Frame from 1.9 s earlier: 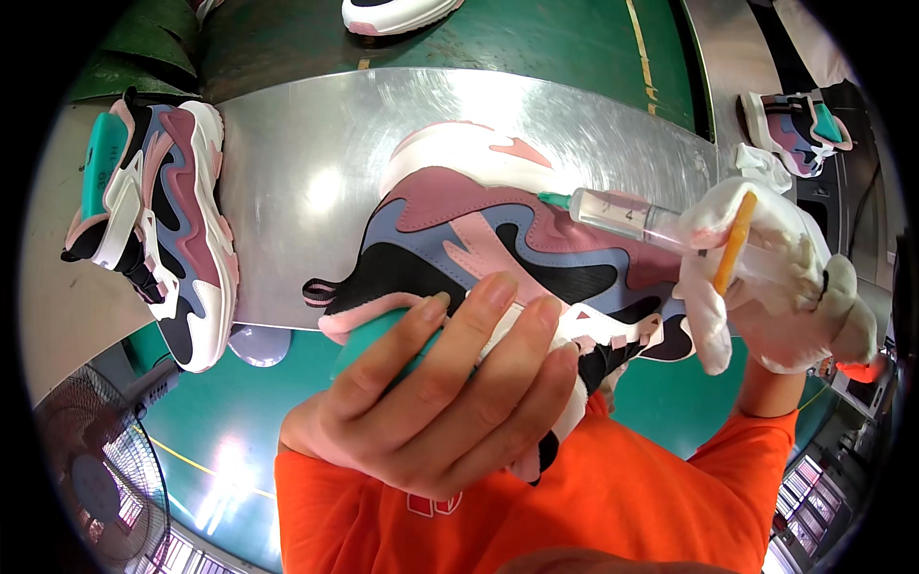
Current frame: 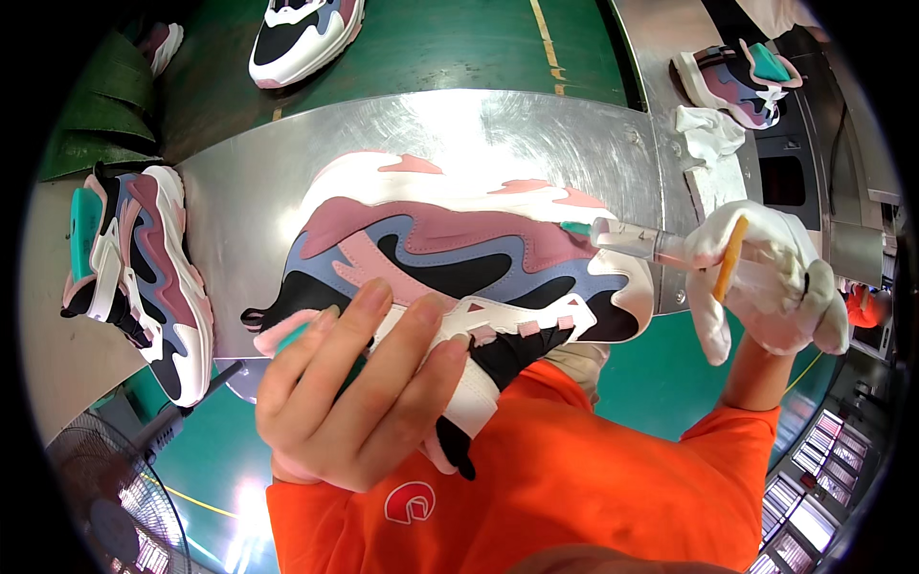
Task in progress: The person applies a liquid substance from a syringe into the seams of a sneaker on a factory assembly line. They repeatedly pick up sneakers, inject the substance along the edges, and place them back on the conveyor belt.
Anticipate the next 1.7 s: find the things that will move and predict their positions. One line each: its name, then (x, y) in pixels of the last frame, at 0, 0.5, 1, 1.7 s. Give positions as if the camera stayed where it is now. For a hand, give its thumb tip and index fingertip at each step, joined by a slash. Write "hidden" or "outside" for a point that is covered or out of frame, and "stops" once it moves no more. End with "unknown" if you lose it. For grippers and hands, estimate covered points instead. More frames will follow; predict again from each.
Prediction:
pink, blue and white sneaker: (452, 280) (472, 279) (475, 277) (510, 278)
clear syringe with green tip: (678, 251) (693, 260) (698, 265) (703, 276)
left hand: (421, 354)/(443, 340) (414, 348)/(439, 339) (411, 341)/(435, 336) (440, 369)/(440, 337)
right hand: (832, 354)/(697, 255) (832, 349)/(707, 259) (832, 359)/(703, 265) (809, 352)/(709, 257)

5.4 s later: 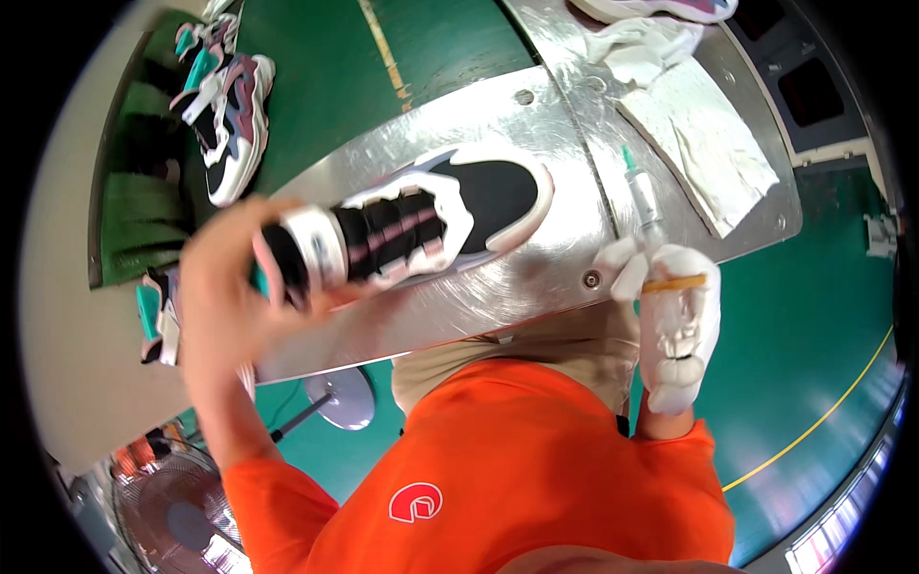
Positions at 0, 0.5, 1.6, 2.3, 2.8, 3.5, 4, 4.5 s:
pink, blue and white sneaker: (409, 227) (427, 301) (425, 228) (406, 250) (301, 386) (408, 207) (444, 191) (430, 195)
clear syringe with green tip: (656, 247) (702, 226) (731, 196) (628, 54) (719, 158) (760, 33) outside outside
left hand: (321, 280)/(294, 211) (384, 379)/(331, 340) (361, 319)/(318, 222) (535, 250)/(548, 201) (266, 368)/(191, 255) (369, 55)/outside (357, 71)/outside (303, 81)/(316, 12)
right hand: (627, 389)/(657, 253) (608, 351)/(701, 229) (647, 230)/(721, 181) (550, 62)/(614, 39) (684, 167)/(705, 114) unknown

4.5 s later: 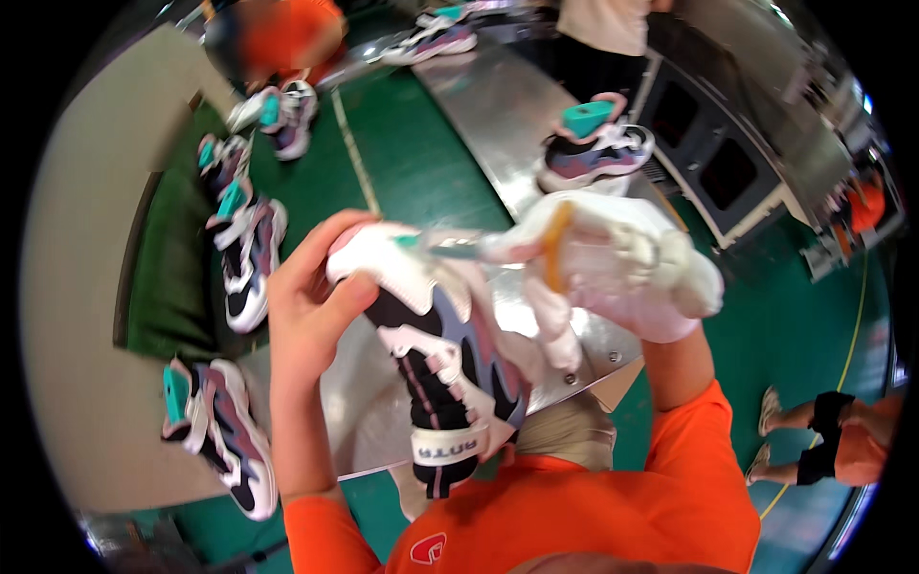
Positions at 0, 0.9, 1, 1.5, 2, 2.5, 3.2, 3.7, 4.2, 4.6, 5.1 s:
pink, blue and white sneaker: (442, 352) (452, 377) (450, 379) (449, 392) (453, 396) (438, 414) (418, 407) (413, 426) (416, 434) (418, 431) (430, 434)
clear syringe with green tip: (514, 247) (539, 313) (550, 318) (607, 347) (640, 368) (649, 412) (655, 479) (648, 471) (640, 471) stops
left hand: (375, 279)/(367, 219) (320, 313)/(331, 278) (315, 312)/(334, 280) (304, 319)/(324, 293) (304, 312)/(322, 299) (331, 344)/(362, 345) (359, 362)/(373, 357) (327, 443)/(340, 424) (337, 507)/(344, 484) (344, 509)/(352, 487) (381, 536)/(395, 513)
right hand: (574, 282)/(496, 239) (618, 331)/(562, 312) (626, 336)/(574, 317) (677, 368)/(636, 345) (707, 397)/(680, 374) (697, 459)/(680, 438) (687, 551)/(678, 531) (706, 557)/(697, 541) (665, 566)/(663, 537) (657, 572)/(655, 519) outside/(638, 494)

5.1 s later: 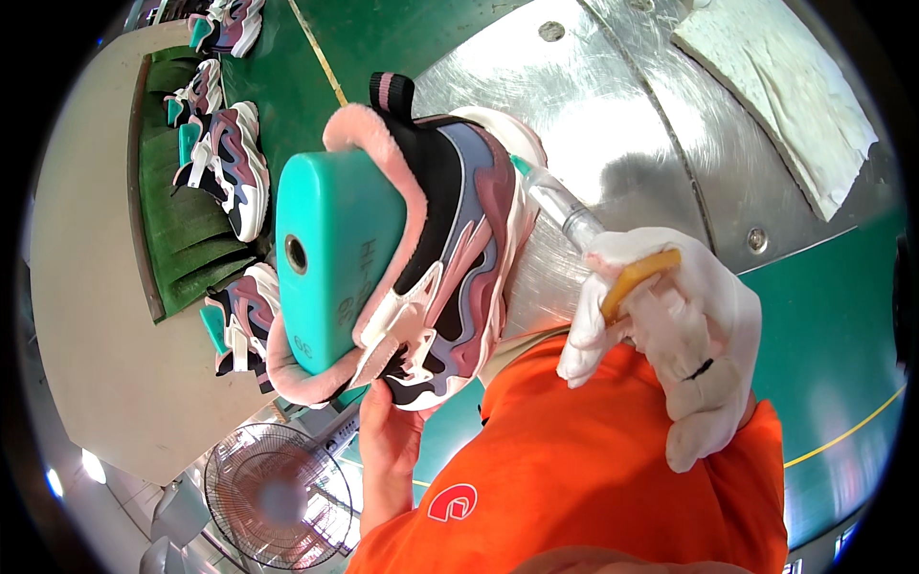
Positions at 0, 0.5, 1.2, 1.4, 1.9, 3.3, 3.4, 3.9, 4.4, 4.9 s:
pink, blue and white sneaker: (409, 251) (438, 254) (439, 263) (429, 258) (404, 229) (406, 215) (412, 216) (418, 210) (423, 203) (415, 205)
clear syringe with green tip: (610, 255) (590, 293) (695, 318) (707, 215) (546, 47) (602, 117) (586, 122) (611, 108) (609, 125) (621, 172)
left hand: (367, 377)/(397, 350) (406, 393)/(440, 362) (431, 392)/(367, 343) (457, 324)/(384, 278) (348, 300)/(328, 229) (326, 251)/(325, 193) (329, 240)/(329, 186) (329, 249)/(336, 185) (330, 232)/(348, 185) (347, 220)/(361, 168)
right hand: (613, 489)/(612, 316) (571, 513)/(576, 282) (624, 496)/(671, 339) (656, 394)/(682, 220) (583, 201)/(551, 82) (618, 189)/(566, 147) (606, 194)/(556, 153) (623, 187)/(574, 140) (627, 191)/(568, 164) (601, 245)/(552, 210)

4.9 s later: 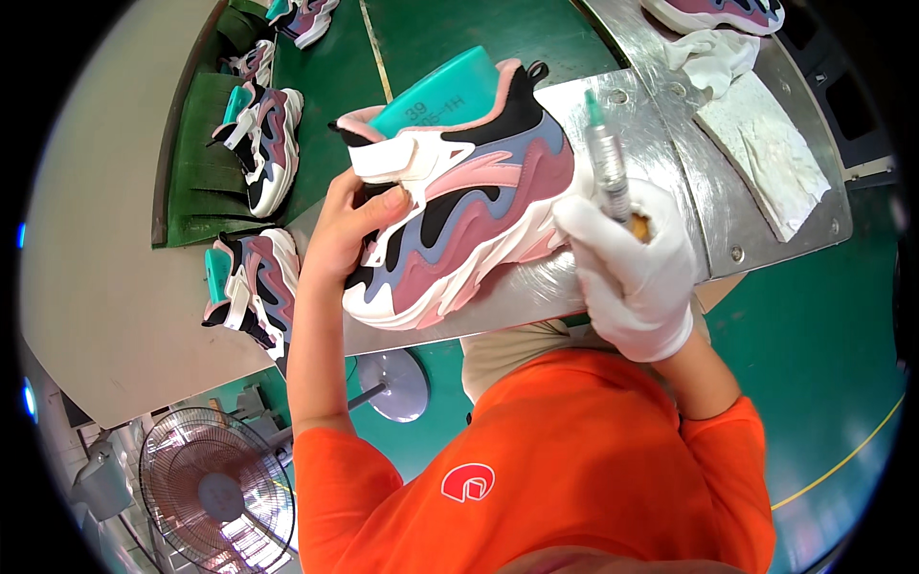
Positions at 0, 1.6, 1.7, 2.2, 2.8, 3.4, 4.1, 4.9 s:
pink, blue and white sneaker: (457, 198) (492, 251) (493, 251) (493, 242) (409, 87) (399, 40) stops
clear syringe with green tip: (616, 194) (658, 187) (660, 187) (675, 190) (746, 181) (751, 179) (754, 187) (753, 170)
pink, blue and white sneaker: (253, 287) (253, 287) (253, 287) (253, 287) (253, 287) (253, 287) (253, 287) (274, 297)
left hand: (399, 196)/(409, 165) (435, 281)/(442, 265) (437, 280)/(443, 263) (450, 277)/(456, 246) (374, 108)/(357, 91) outside (653, 23)/outside (252, 277)/(225, 289)
right hand: (595, 248)/(568, 210) (642, 233)/(632, 211) (642, 231)/(632, 211) (652, 246)/(643, 220) (674, 252)/(728, 178) (685, 229)/(738, 172) (699, 212)/(741, 164) (712, 189)/(750, 142)

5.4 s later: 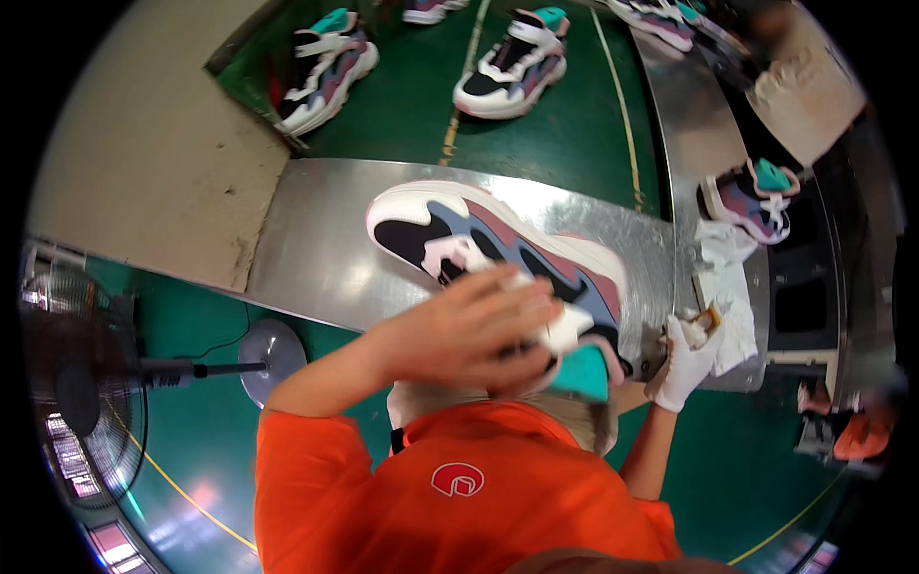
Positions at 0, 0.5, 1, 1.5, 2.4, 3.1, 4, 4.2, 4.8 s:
clear syringe with green tip: (704, 321) (706, 323) (699, 317) hidden hidden (692, 296) stops
pink, blue and white sneaker: (503, 280) (506, 313) (514, 312) (535, 293) (533, 281) (552, 275) (573, 271) (567, 271) (585, 245)
left hand: (514, 353)/(541, 346) (517, 392)/(525, 397) (516, 376)/(529, 382) (519, 349)/(536, 354) (515, 328)/(544, 328) (523, 313)/(550, 294) (522, 274)/(489, 171) (522, 282)/(485, 172) (573, 191)/(539, 138)
right hand: (670, 319)/(710, 303) (667, 320)/(708, 306) (658, 323)/(704, 298) (645, 295)/(643, 277) (623, 269)/(635, 279) (628, 283)/(625, 280) (601, 324)/(600, 322) (586, 317)/(587, 317) (620, 290)/(618, 320)

